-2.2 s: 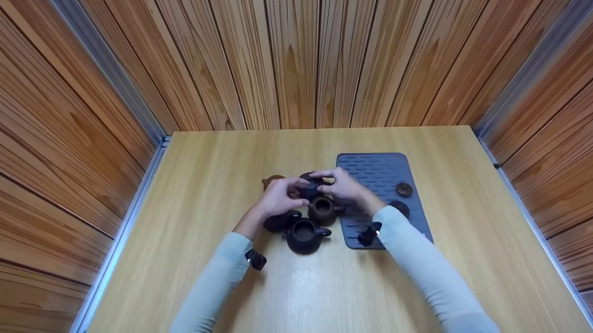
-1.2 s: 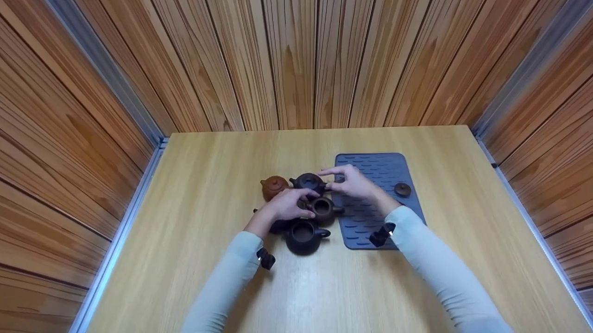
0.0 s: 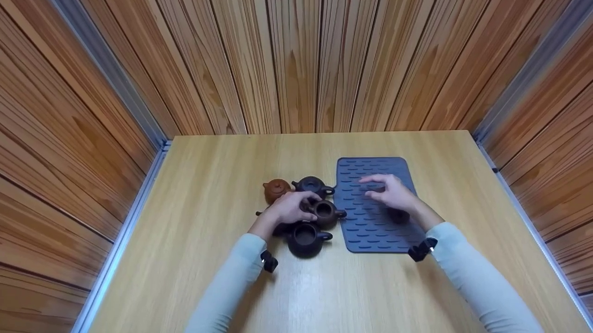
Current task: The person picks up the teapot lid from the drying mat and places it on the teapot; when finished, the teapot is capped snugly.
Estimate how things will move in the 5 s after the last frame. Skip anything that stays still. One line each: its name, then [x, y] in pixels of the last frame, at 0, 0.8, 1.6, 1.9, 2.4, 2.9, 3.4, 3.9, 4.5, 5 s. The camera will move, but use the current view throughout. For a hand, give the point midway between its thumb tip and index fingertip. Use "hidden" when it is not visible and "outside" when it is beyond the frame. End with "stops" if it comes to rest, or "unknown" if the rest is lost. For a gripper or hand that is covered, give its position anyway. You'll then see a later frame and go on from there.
small brown teapot lid: [405, 193] [405, 193] [402, 192] [402, 194] [401, 193] [394, 193] [380, 195] [359, 199] [338, 201] [326, 205]
right hand: [367, 188] [398, 185] [403, 190] [404, 190] [404, 190] [396, 189] [380, 193] [359, 197] [338, 199] [329, 204]

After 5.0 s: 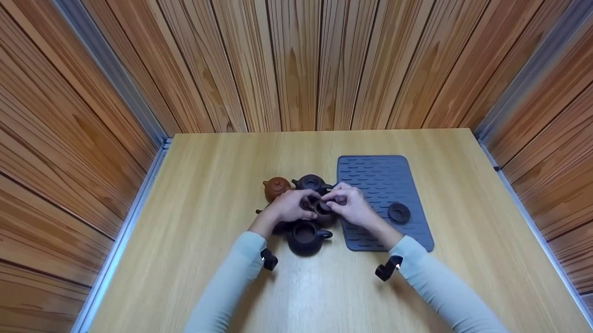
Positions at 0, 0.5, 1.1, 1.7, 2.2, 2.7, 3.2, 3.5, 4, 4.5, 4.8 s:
left hand: [323, 207] [323, 208] [323, 208] [317, 202] [308, 205] [304, 222] [303, 233] stops
right hand: [329, 202] [325, 206] [325, 207] [328, 208] [331, 208] [331, 209] [332, 210] [333, 210] [339, 209] [362, 206] [376, 207]

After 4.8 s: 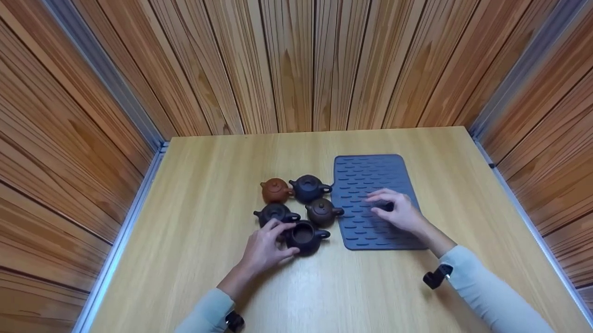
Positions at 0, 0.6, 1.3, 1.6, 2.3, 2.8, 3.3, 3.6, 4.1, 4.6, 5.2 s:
large black teapot lid: [391, 208] [391, 208] [395, 211] [395, 211] [395, 212] [394, 212] [386, 212] [378, 212] [360, 211] [338, 212] [314, 218]
right hand: [372, 206] [391, 208] [397, 210] [397, 209] [400, 211] [399, 209] [391, 209] [383, 210] [364, 208] [342, 211] [317, 218]

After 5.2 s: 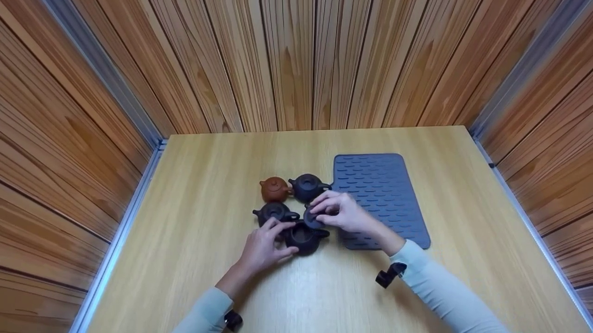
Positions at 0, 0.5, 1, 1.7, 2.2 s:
large black teapot lid: [314, 217] [305, 227] [302, 231] stops
right hand: [317, 217] [308, 226] [305, 232] stops

